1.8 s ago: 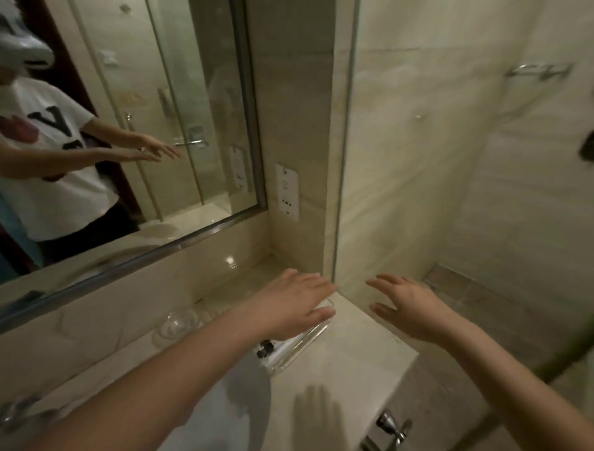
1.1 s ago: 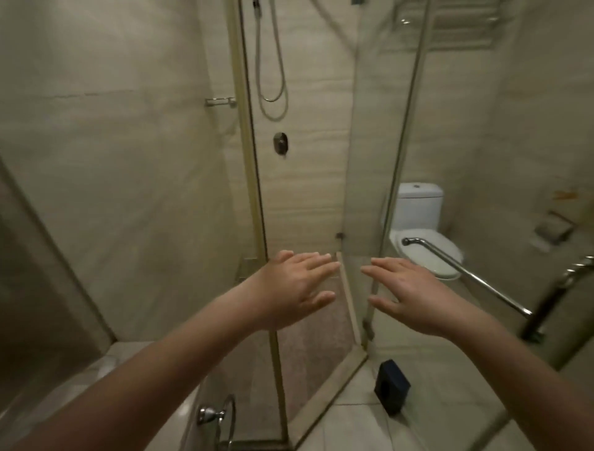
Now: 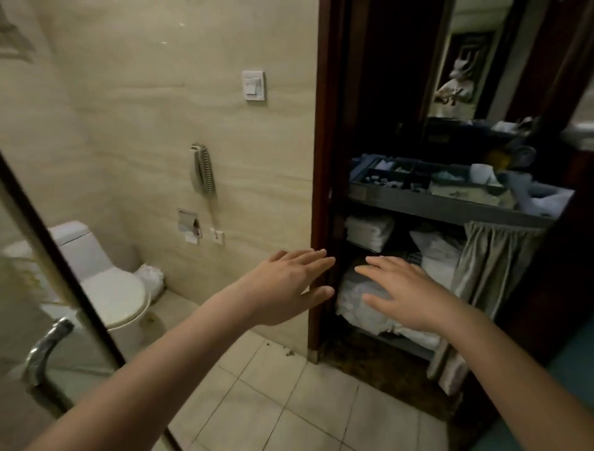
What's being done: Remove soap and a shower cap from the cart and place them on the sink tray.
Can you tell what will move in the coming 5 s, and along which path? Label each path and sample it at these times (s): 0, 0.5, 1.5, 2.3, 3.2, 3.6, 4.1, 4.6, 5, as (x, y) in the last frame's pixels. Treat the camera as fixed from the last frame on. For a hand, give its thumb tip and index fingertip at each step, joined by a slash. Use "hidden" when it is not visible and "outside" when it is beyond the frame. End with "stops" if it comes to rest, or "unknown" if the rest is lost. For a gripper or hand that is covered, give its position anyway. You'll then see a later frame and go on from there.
short pale yellow shower cap packet: hidden hidden (490, 184) (490, 184) (486, 186) (484, 190) (486, 180) (465, 164) (420, 155)
left hand: (337, 287)/(341, 251) (382, 212)/(389, 194) (450, 168)/(455, 158) (448, 164)/(451, 160) (466, 179)/(464, 177) (465, 180)/(463, 178) (464, 178)/(462, 171) (456, 165)/(454, 156) (417, 157)/(413, 147)
right hand: (357, 290)/(350, 258) (404, 223)/(404, 206) (451, 181)/(450, 174) (456, 173)/(459, 168) (483, 189)/(493, 181) (484, 191)/(489, 185) (491, 181)/(496, 171) (467, 157)/(468, 158) (419, 152)/(422, 142)

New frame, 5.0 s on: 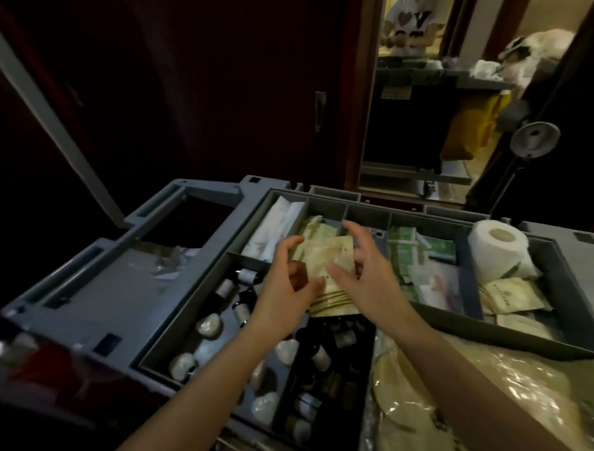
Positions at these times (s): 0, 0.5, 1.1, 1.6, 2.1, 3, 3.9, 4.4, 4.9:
small round wrapped white soap: hidden (245, 360) (232, 348) (232, 342) (186, 337) hidden hidden hidden hidden
short pale yellow shower cap packet: (330, 274) (269, 301) (285, 303) (283, 305) (245, 303) hidden hidden hidden hidden
left hand: (322, 277)/(307, 238) (246, 332)/(250, 315) (232, 349)/(244, 331) (241, 345)/(246, 325) (200, 338)/(198, 313) unknown
right hand: (326, 260)/(336, 220) (272, 292)/(265, 256) (287, 296)/(281, 259) (282, 301)/(281, 254) (242, 292)/(233, 242) unknown

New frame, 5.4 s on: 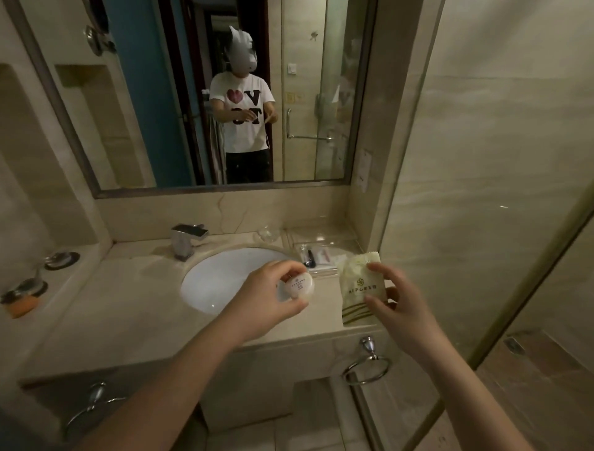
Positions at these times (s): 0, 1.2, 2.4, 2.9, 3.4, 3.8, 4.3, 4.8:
small round wrapped white soap: (299, 285) (311, 240) (279, 229) (262, 224) (264, 231) stops
short pale yellow shower cap packet: (362, 288) (340, 249) (341, 256) stops
left hand: (310, 298)/(311, 273) (314, 243)/(312, 233) (284, 234)/(282, 222) (264, 227)/(261, 221) (265, 232)/(264, 227) (268, 224)/(265, 220) (303, 223)/(302, 219) (332, 265)/(330, 259)
right hand: (362, 297)/(364, 265) (343, 250)/(341, 240) (280, 228)/(278, 226) (262, 223)/(265, 220) (266, 229)/(267, 231) (273, 226)/(275, 225) (313, 225)/(311, 223) (348, 265)/(345, 260)

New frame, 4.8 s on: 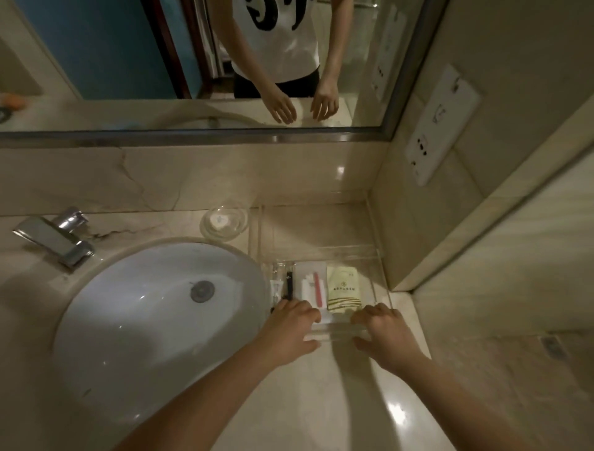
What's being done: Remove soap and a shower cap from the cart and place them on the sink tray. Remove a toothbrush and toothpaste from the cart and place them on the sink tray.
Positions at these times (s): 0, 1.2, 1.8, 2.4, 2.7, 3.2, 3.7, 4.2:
clear plastic amenity tray: (325, 298) (315, 242) (307, 233) (307, 233) (307, 233) hidden hidden hidden
left hand: (321, 336)/(320, 312) (304, 271)/(298, 239) (311, 276)/(309, 246) (369, 358)/(396, 299) outside unknown
right hand: (353, 335)/(349, 315) (348, 285)/(346, 262) (348, 304)/(353, 279) (407, 384)/(439, 343) outside unknown

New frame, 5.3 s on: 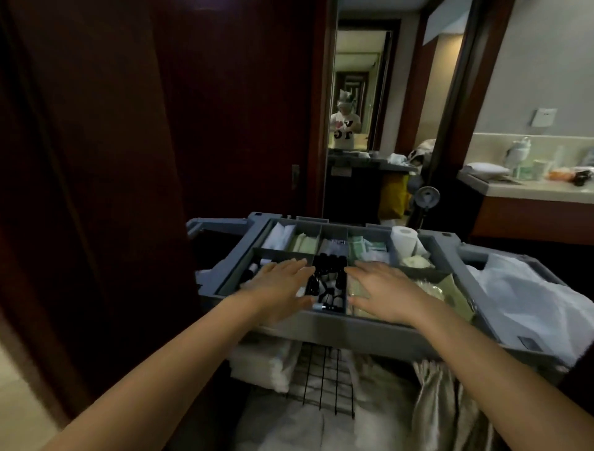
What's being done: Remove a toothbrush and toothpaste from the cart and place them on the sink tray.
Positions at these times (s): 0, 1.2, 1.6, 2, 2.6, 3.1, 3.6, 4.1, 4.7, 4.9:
long white toothbrush packet: (276, 236) (276, 236) (275, 238) (277, 234) (281, 243) (283, 237) (282, 219) (264, 234) (210, 321) (174, 377)
long pale yellow toothpaste packet: (308, 245) (308, 245) (308, 245) (308, 245) (308, 245) (305, 243) (306, 219) (299, 210) (252, 279) (222, 328)
left hand: (316, 294)/(316, 260) (284, 239)/(283, 237) (285, 240)/(279, 237) (272, 231)/(273, 229) (280, 242)/(278, 235) (283, 239)/(278, 238) (284, 217)/(281, 219) (276, 225)/(269, 219) (221, 286)/(215, 285) (192, 336)/(177, 336)
right hand: (345, 293)/(341, 259) (307, 239)/(311, 235) (301, 244)/(309, 240) (299, 245)/(306, 236) (299, 244)/(308, 236) (302, 244)/(305, 233) (305, 222)/(304, 222) (290, 209)/(287, 207) (223, 277)/(221, 270) (181, 323)/(171, 317)

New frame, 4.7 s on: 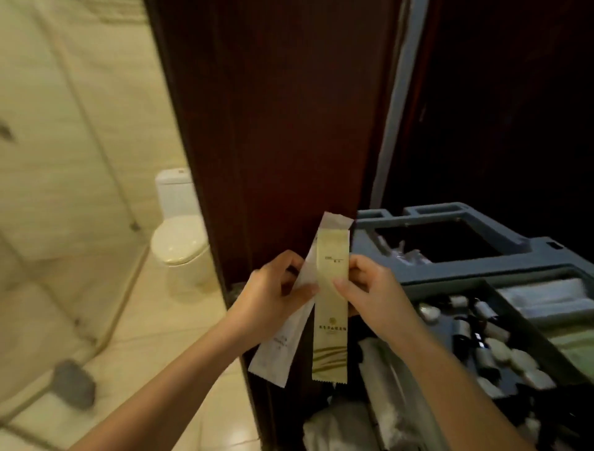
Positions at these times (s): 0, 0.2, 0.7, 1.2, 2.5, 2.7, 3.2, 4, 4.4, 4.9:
long white toothbrush packet: (299, 302) (216, 313) outside outside hidden hidden hidden outside outside outside
long pale yellow toothpaste packet: (331, 305) (241, 315) outside outside outside outside outside outside outside outside
left hand: (319, 281)/(313, 276) (235, 296)/(229, 284) outside outside unknown
right hand: (330, 275)/(329, 267) (241, 278)/(237, 267) outside outside unknown

